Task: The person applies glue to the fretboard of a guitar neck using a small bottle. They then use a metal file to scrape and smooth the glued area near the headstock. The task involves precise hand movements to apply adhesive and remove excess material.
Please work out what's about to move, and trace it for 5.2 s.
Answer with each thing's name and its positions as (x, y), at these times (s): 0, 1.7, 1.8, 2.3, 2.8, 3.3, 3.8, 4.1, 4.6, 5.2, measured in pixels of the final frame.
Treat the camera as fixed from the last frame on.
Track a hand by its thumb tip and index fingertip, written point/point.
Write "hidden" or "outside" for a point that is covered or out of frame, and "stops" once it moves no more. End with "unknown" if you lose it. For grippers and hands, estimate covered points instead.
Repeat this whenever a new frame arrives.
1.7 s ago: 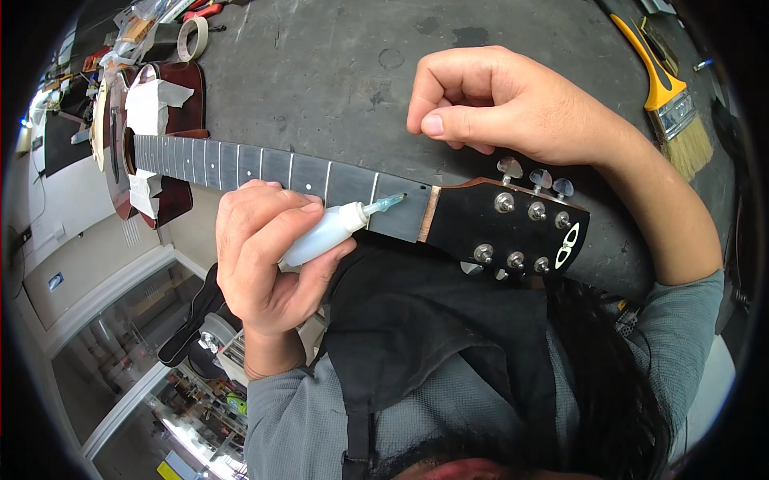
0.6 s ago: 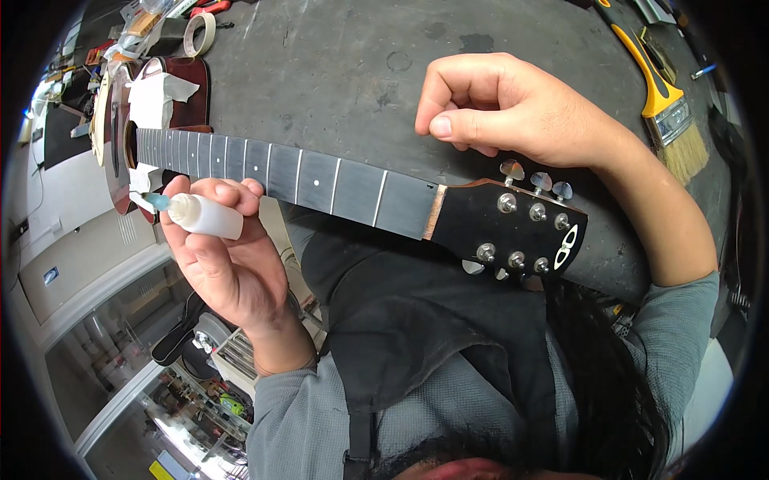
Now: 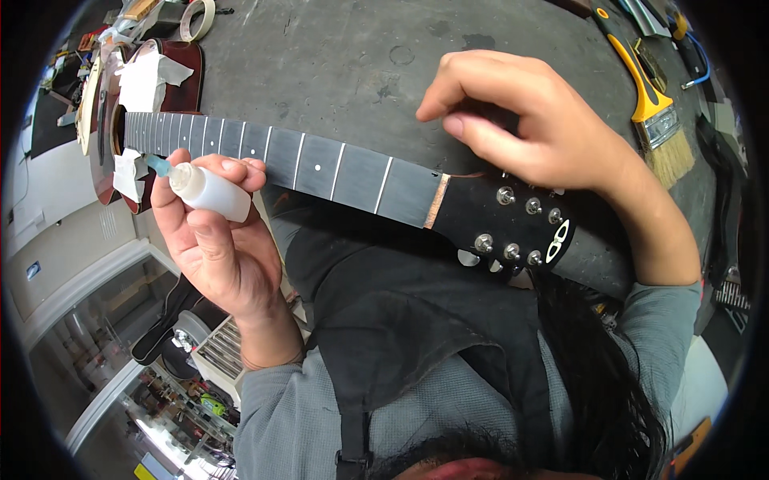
small white glue bottle with needle tip: (209, 192) hidden hidden (223, 183) (221, 186) (227, 185) (227, 180) stops
right hand: (458, 125)/(438, 113) (516, 195)/(452, 170) (516, 195)/(452, 170) (504, 194)/(449, 169) (548, 185)/(512, 154) (554, 133)/(510, 108) (532, 69)/(506, 45) (559, 98)/(541, 79) (457, 116)/(474, 103) (451, 171)/(463, 127)

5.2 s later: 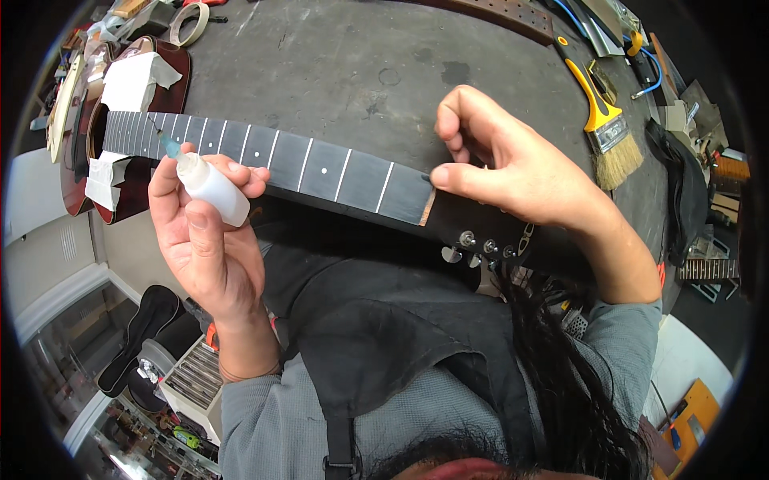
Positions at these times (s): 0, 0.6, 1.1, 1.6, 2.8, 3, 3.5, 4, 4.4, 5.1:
small white glue bottle with needle tip: (213, 188) (390, 69) hidden outside outside outside outside stops
yellow-handled paintbrush: (602, 118) (602, 118) (602, 118) (602, 118) (602, 118) (602, 118) (602, 118) (602, 118) (625, 126) (663, 151)
small silver wrench: hidden (621, 229) (621, 229) (621, 229) (621, 229) (621, 229) (621, 229) (621, 229) (621, 229) (605, 193)
left hand: (185, 211)/(180, 146) (392, 101)/(367, 15) (228, 194)/(181, 164) (265, 266)/(255, 253) (266, 253)/(258, 242) (264, 253)/(256, 241) (262, 244)/(257, 233) (256, 230)/(251, 216) (252, 233)/(250, 230) (256, 234)/(254, 227)
right hand: (437, 178)/(444, 140) (509, 105)/(484, 60) unknown

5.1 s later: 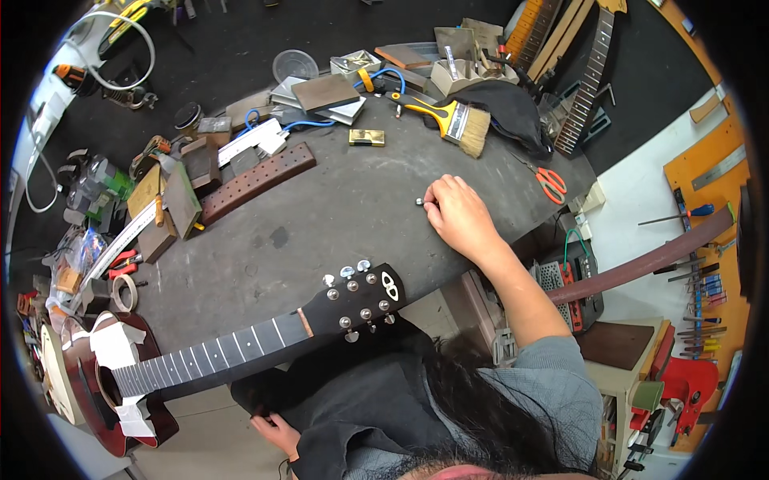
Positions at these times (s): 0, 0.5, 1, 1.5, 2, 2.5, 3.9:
red acoustic guitar: (178, 367) (178, 367) (174, 365) (134, 357) hidden hidden hidden
small silver wrench: (424, 203) (396, 175) (368, 149) (376, 146) (405, 144) (393, 143) (393, 143)
flat green-edged sanding board: (181, 199) (181, 199) (181, 199) (181, 199) (181, 199) (181, 199) (187, 87)
left hand: (270, 417)/(265, 413) (270, 418)/(257, 410) (189, 382)/(173, 345) (145, 378)/(127, 345) unknown
right hand: (429, 203)/(436, 200) (380, 140)/(365, 128) (376, 147)/(367, 139) (369, 145)/(362, 135) (369, 147)/(362, 137) (349, 172)/(337, 164) (223, 69)/(206, 52)

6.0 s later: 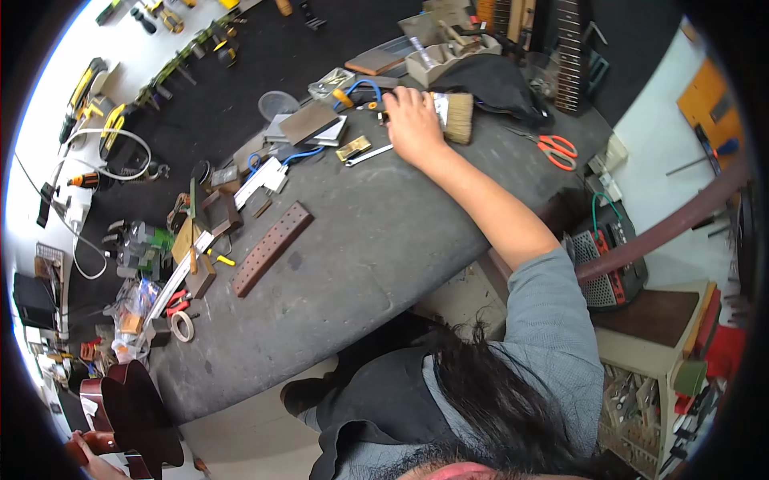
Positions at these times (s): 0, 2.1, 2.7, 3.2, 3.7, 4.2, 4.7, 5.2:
red acoustic guitar: (106, 439) (231, 384) (231, 391) (230, 391) (221, 380) stops
thin flat metal scraper file: hidden hidden hidden (439, 28) (232, 256) (221, 347) (266, 379) (294, 327)
left hand: (73, 425)/(71, 423) (228, 373)/(214, 367) (227, 380)/(214, 374) (232, 397)/(209, 377) (202, 330)/(221, 302) (221, 367)/(228, 361) (281, 392)/(279, 388) (307, 346)/(297, 347)
right hand: (389, 124)/(388, 101) (490, 32)/(481, 27) (452, 40)/(450, 40) (437, 29)/(443, 31) (219, 227)/(225, 230) (211, 313)/(209, 312) (240, 304)/(240, 305) (274, 266)/(259, 273)

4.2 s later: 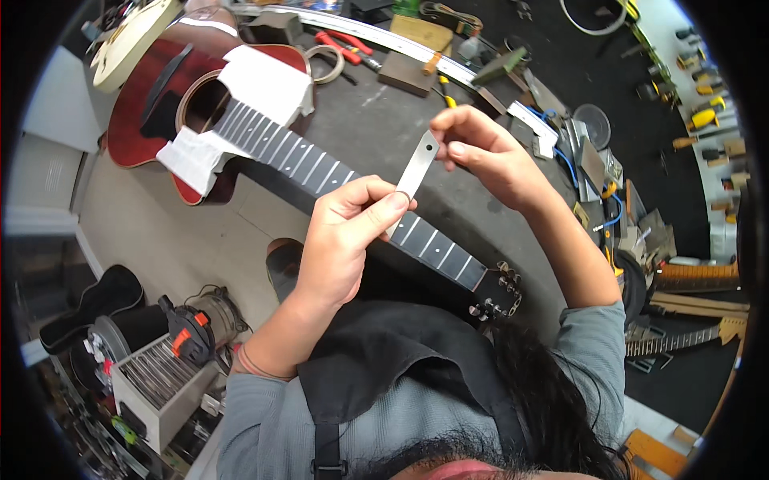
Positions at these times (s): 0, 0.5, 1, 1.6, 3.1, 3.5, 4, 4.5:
thin flat metal scraper file: (412, 178) (399, 254) (474, 257) (466, 257) (482, 270) (468, 256) (471, 266) (465, 256)
left hand: (401, 199)/(411, 204) (389, 278)/(393, 274) (454, 274)/(458, 272) (445, 270)/(458, 265) (463, 283)/(473, 274) (446, 269)/(464, 261) (455, 281)/(465, 272) (451, 271)/(459, 265)
right hand: (452, 148)/(433, 133) (481, 188)/(465, 178) (516, 206)/(509, 194) (477, 243)/(480, 239) (491, 257)/(494, 251) (477, 247)/(482, 242) (481, 256)/(483, 250) (476, 247)/(479, 242)

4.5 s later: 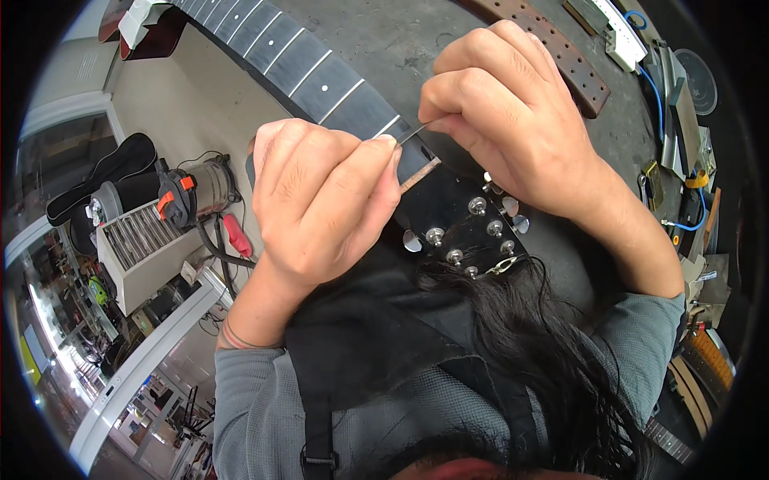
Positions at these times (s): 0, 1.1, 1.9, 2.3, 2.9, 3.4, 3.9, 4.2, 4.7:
thin flat metal scraper file: (411, 133) (421, 165) (424, 174) (408, 133) (417, 140) (436, 174) (406, 128) (441, 176) (400, 122)
left hand: (385, 158)/(383, 141) (390, 182)/(394, 163) (391, 182)/(406, 174) (379, 154)/(386, 141) (380, 155)/(398, 145) (396, 183)/(415, 173) (371, 147)/(387, 136) (399, 188)/(418, 178) (364, 145)/(379, 130)
right hand: (447, 128)/(436, 107) (458, 155)/(447, 135) (461, 166)/(450, 146) (448, 128)/(431, 111) (457, 135)/(445, 116) (469, 164)/(461, 146) (441, 118)/(431, 102) (475, 169)/(467, 148) (434, 114)/(424, 95)

